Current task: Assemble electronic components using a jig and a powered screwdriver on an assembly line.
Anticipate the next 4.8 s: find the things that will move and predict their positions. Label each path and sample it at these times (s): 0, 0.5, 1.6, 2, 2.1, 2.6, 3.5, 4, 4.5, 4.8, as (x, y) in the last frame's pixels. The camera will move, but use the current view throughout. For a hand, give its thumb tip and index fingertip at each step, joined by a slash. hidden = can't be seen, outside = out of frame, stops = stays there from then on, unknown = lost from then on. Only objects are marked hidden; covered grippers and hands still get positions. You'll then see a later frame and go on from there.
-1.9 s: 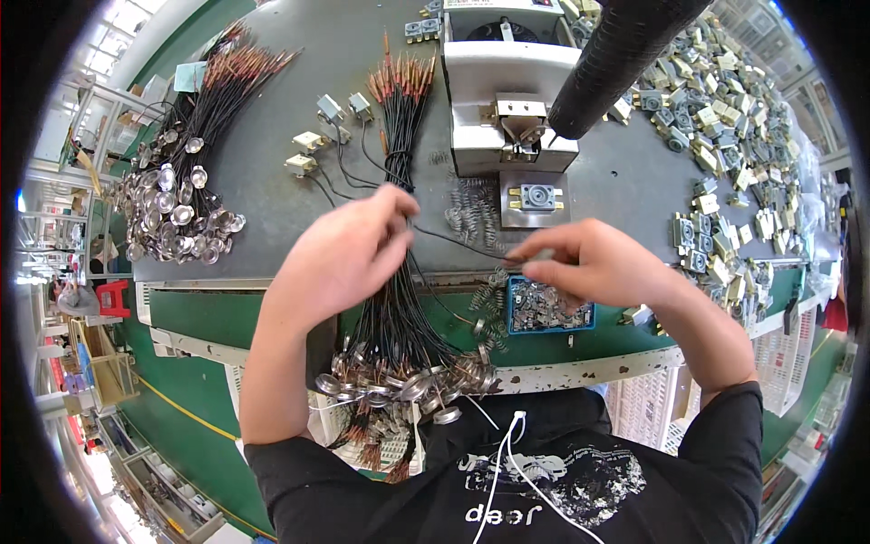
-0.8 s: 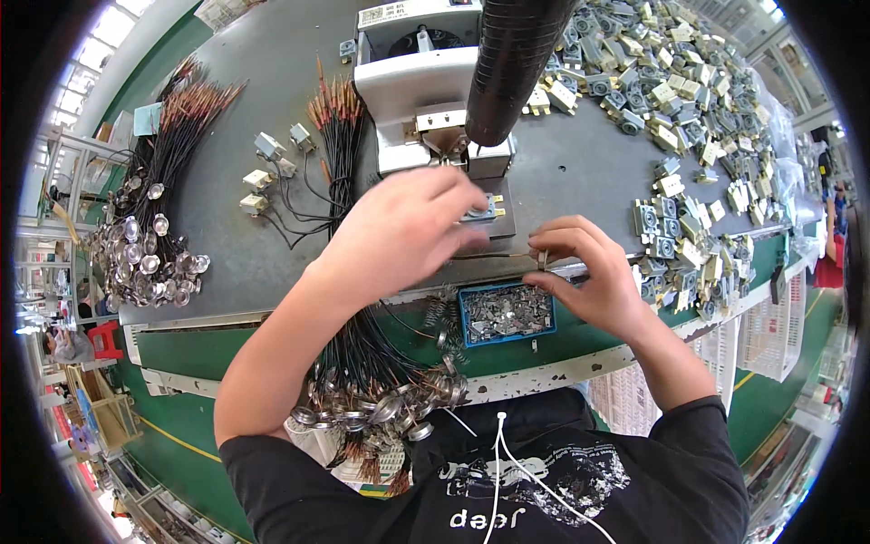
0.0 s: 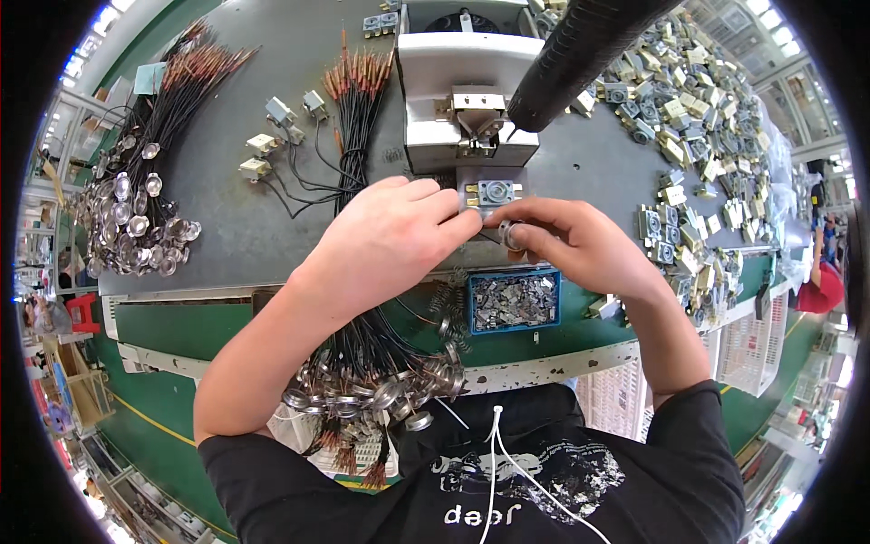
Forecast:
black electric screwdriver: (582, 52) (582, 52) (662, 77) (647, 47) (658, 45) (629, 31) (632, 51) (640, 84) (637, 92) (636, 93)
black capillary wire with metal disc: (510, 235) (513, 229) (499, 192) stops
left hand: (437, 239)/(459, 221) (486, 257)/(473, 235) (489, 211)/(487, 182) stops
right hand: (518, 231)/(495, 220) (514, 255)/(496, 223) (603, 11)/outside outside outside (521, 1)/outside (548, 16)/outside (561, 71)/(563, 58) (554, 90)/(625, 4) (535, 97)/(544, 88)

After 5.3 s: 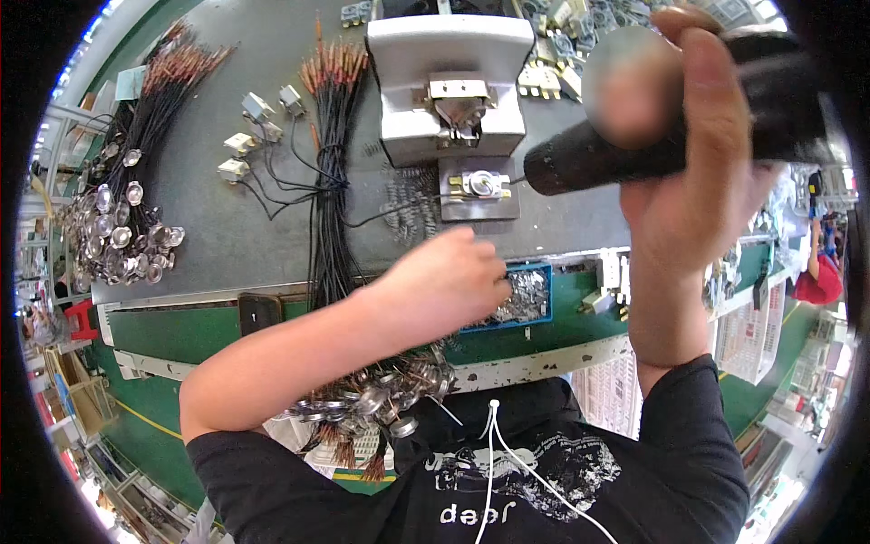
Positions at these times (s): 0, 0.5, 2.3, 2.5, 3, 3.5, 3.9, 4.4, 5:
black electric screwdriver: (673, 125) (600, 17) outside outside (637, 55) (522, 38) (490, 35) (494, 48) (622, 39)
grey and cream thermostat body: (480, 186) (480, 186) (480, 186) (480, 186) (480, 186) (480, 186) (480, 186) (490, 196) (499, 204)
black capillary wire with metal disc: (477, 182) (477, 182) (477, 182) (477, 182) (477, 182) hidden hidden hidden (489, 203)
left hand: (478, 294)/(483, 287) (481, 306)/(486, 299) (440, 185)/(435, 177) (448, 196)/(442, 188) (462, 205)/(456, 196) (455, 208)/(455, 199) (462, 205)/(450, 195) (466, 201)/(444, 183) (475, 221)/(490, 191)
right hand: (700, 25)/(671, 25) outside outside unknown

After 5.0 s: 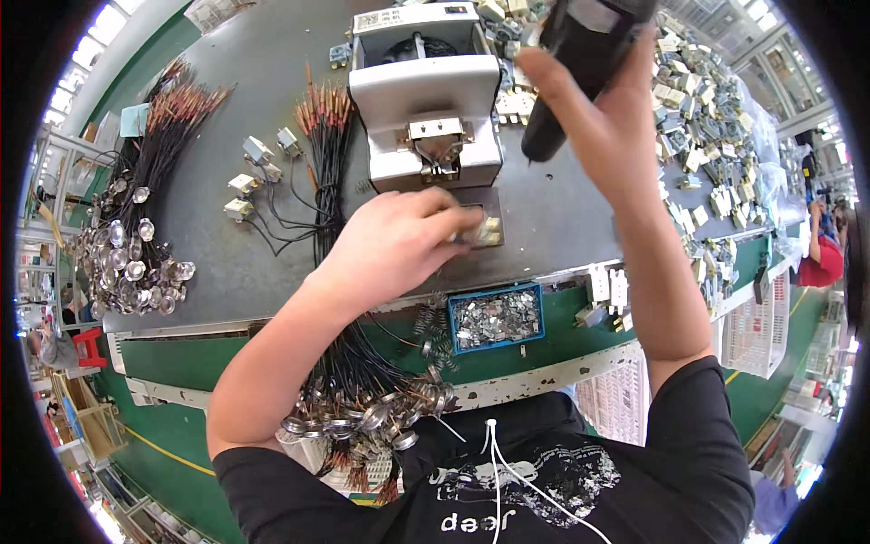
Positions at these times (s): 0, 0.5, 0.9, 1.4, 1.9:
black electric screwdriver: (582, 57) (620, 36) stops
grey and cream thermostat body: (478, 231) (243, 147) (243, 177) stops
black capillary wire with metal disc: (470, 231) (262, 181) hidden hidden hidden
grey and cream thermostat body: hidden (620, 135) (553, 189) (515, 242) (460, 215)
left hand: (460, 249)/(472, 218) (264, 164)/(248, 127) (347, 193)/(345, 185) (356, 215)/(348, 203) (367, 230)/(362, 215)
right hand: (576, 77)/(658, 3) (621, 141)/(621, 117) (574, 192)/(547, 165) (527, 252)/(508, 216) (478, 234)/(461, 210)

